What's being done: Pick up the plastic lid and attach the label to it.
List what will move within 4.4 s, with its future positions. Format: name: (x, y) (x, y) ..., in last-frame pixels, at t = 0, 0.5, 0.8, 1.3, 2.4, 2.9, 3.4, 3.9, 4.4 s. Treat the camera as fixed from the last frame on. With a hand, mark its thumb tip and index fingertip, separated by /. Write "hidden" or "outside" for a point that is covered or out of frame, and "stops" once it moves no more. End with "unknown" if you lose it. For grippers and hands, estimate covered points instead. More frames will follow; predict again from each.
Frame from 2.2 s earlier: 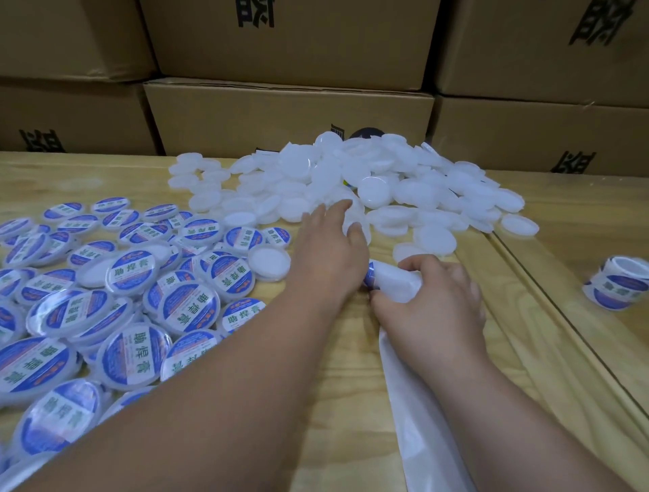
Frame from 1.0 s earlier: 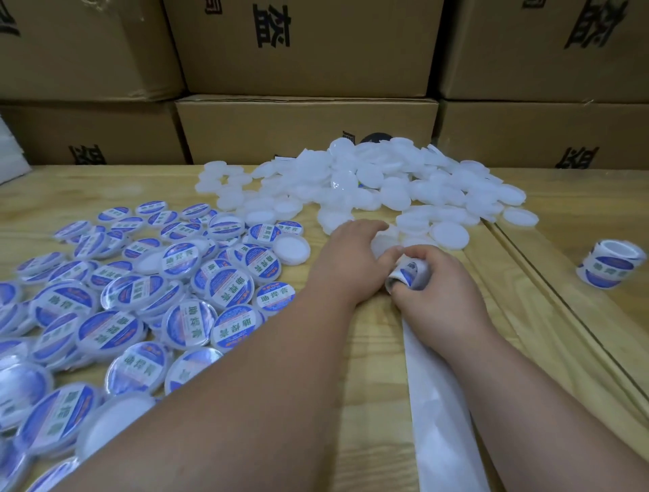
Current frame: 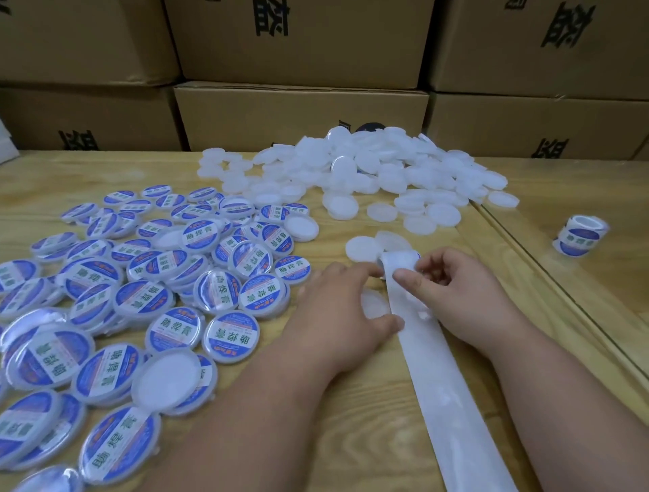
label roll with white backing strip: (431, 360) (442, 348) (431, 339) (408, 339) (430, 357) (435, 356) (431, 356) (445, 349) (434, 348)
white plastic lid: (373, 303) (359, 258) (354, 249) (359, 253) (368, 262) (370, 263) (365, 259) (336, 244) (344, 248)
round blue label: hidden hidden (403, 241) (395, 249) (392, 257) (397, 261) (391, 255) (366, 239) (384, 242)
left hand: (404, 319)/(387, 267) (395, 263)/(369, 269) (383, 239)/(377, 230) (390, 252)/(387, 232) (390, 261)/(399, 247) (403, 259)/(402, 254) (384, 252)/(396, 249) (347, 239)/(365, 230) (360, 241)/(375, 236)
right hand: (394, 276)/(414, 267) (402, 271)/(414, 271) (411, 283)/(418, 282) (410, 251)/(390, 272) (398, 269)/(386, 261) (405, 269)/(391, 265) (407, 271)/(393, 260) (425, 269)/(407, 261) (425, 248)/(421, 230)

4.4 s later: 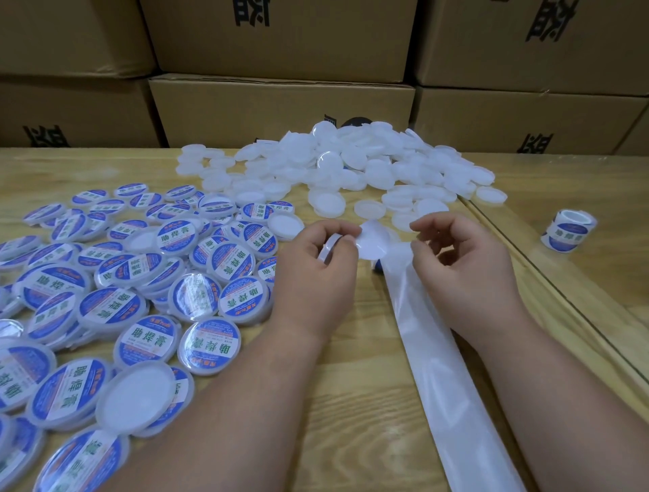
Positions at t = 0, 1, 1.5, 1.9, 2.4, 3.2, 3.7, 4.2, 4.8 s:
label roll with white backing strip: (431, 355) (431, 355) (431, 355) (431, 355) (431, 355) (431, 355) (431, 355) (431, 355) (419, 346)
white plastic lid: (330, 248) (346, 261) (364, 251) (349, 248) (364, 253) (364, 254) (356, 248) (343, 237) (282, 221)
round blue label: (372, 240) (378, 236) (398, 228) (397, 232) (367, 250) (367, 255) (356, 248) (343, 237) (282, 221)
left hand: (347, 239)/(362, 234) (340, 230)/(374, 224) (372, 242)/(360, 219) (352, 242)/(352, 227) (351, 243)/(380, 223) (367, 237)/(386, 220) (377, 263)/(373, 219) (317, 200)/(358, 231) (313, 210)/(311, 205)
right hand: (415, 246)/(410, 227) (402, 246)/(406, 246) (416, 233)/(414, 239) (418, 238)/(414, 241) (386, 254)/(384, 264) (384, 257)/(380, 266) (388, 254)/(376, 256) (411, 246)/(402, 240) (415, 246)/(406, 243)

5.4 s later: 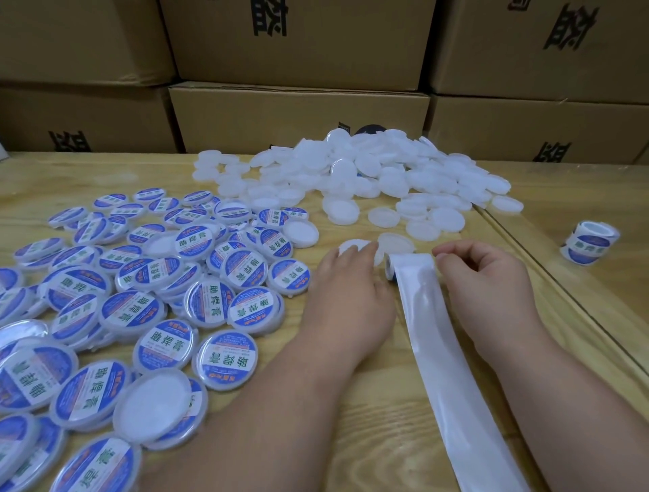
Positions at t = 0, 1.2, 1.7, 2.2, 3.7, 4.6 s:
white plastic lid: (358, 251) (375, 257) (380, 257) (379, 256) (363, 262) (386, 273)
left hand: (374, 277)/(370, 233) (380, 276)/(383, 260) (388, 278)/(390, 265) (381, 281)/(392, 251) (388, 264)/(374, 256) (416, 274)/(414, 254)
right hand: (444, 258)/(434, 255) (422, 259)/(435, 283) (425, 269)/(450, 294) (420, 262)/(448, 294) (417, 273)/(421, 272) (412, 273)/(412, 276)

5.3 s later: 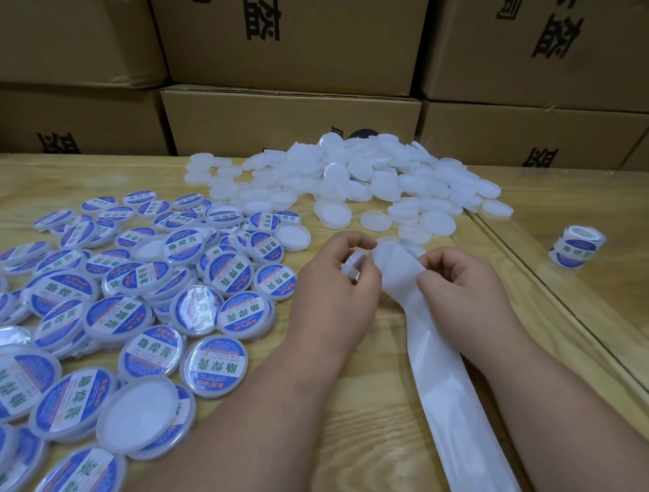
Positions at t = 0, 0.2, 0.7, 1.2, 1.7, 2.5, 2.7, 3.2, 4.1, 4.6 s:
label roll with white backing strip: (436, 360) (422, 360) stops
white plastic lid: (352, 264) (340, 258) (347, 261) (349, 262) (341, 257) (369, 263) (371, 267) (375, 268) (371, 268) (365, 263)
round blue label: (383, 256) (372, 254) (389, 255) (390, 258) (384, 266) (407, 255) (377, 269) (378, 267) (377, 271) (367, 264)
left hand: (368, 260)/(377, 242) (353, 259)/(372, 246) (363, 262)/(384, 253) (364, 264)/(386, 257) (357, 257)/(378, 252) (348, 240)/(382, 231) (356, 240)/(392, 243) (371, 248)/(395, 242) (379, 240)/(392, 241) (394, 241)/(394, 246)
right hand: (422, 280)/(411, 277) (435, 269)/(436, 256) (401, 266)/(403, 249) (403, 261)/(400, 240) (396, 269)/(398, 259) (429, 263)/(416, 274) (401, 275)/(393, 290) (396, 271)/(396, 280) (389, 276)/(388, 285) (385, 275)/(390, 295)

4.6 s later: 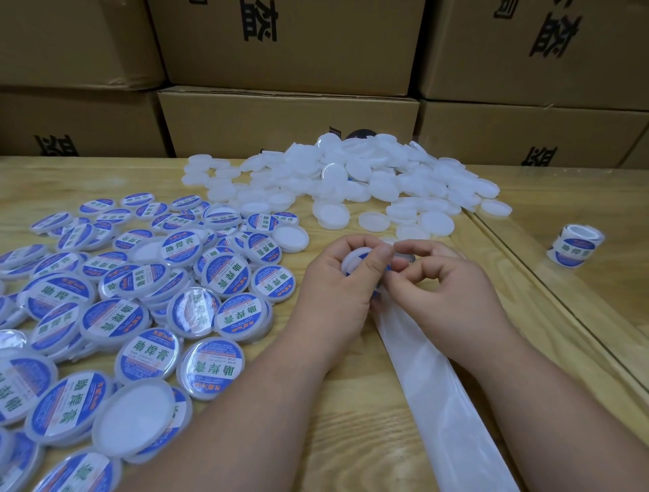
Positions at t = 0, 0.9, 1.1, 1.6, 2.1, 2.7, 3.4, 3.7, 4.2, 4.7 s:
white plastic lid: (362, 264) (338, 252) (332, 244) (281, 234) (293, 265) stops
round blue label: (364, 265) (339, 252) (333, 245) (281, 233) hidden hidden hidden hidden hidden hidden
round blue label: hidden hidden hidden hidden hidden hidden hidden hidden (378, 254) (392, 249)
left hand: (391, 241)/(391, 246) (357, 253)/(348, 225) (360, 232)/(359, 231) (256, 238)/(314, 222) (347, 266)/(368, 233) (373, 275)/(374, 245) (365, 273)/(397, 255) (351, 289)/(403, 274) (369, 251)/(376, 234) (397, 265)/(393, 252)
right hand: (382, 276)/(387, 295) (425, 253)/(441, 288) (424, 251)/(436, 285) (420, 251)/(430, 286) (397, 258)/(425, 301) (410, 288)/(419, 291) (405, 289)/(395, 276) (409, 285)/(391, 260) (410, 293)/(377, 250) (393, 268)/(389, 270)

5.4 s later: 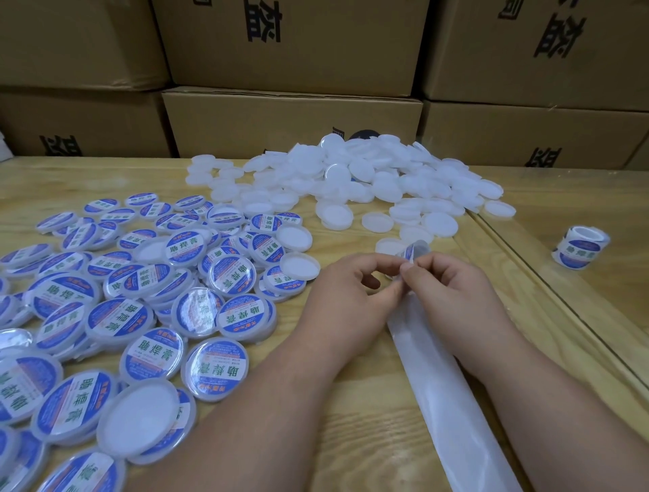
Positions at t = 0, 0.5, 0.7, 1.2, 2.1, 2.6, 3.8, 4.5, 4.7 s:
white plastic lid: hidden hidden hidden hidden hidden hidden (364, 254) (380, 265) (381, 265)
round blue label: (409, 255) (395, 258) (394, 259) (373, 259) (394, 259) (390, 260) (400, 253) (382, 265) (383, 266)
left hand: (407, 275)/(411, 263) (393, 264)/(393, 258) (391, 264)/(392, 258) (353, 259)/(373, 245) (364, 257)/(388, 248) (366, 254)/(388, 246) (377, 265)/(381, 230) (374, 254)/(396, 238) (370, 236)/(398, 239)
right hand: (402, 264)/(398, 281) (396, 269)/(387, 267) (397, 271)/(385, 269) (418, 283)/(402, 267) (407, 269)/(408, 259) (404, 269)/(404, 259) (419, 261)/(417, 268) (396, 271)/(391, 281) (396, 273)/(394, 284)

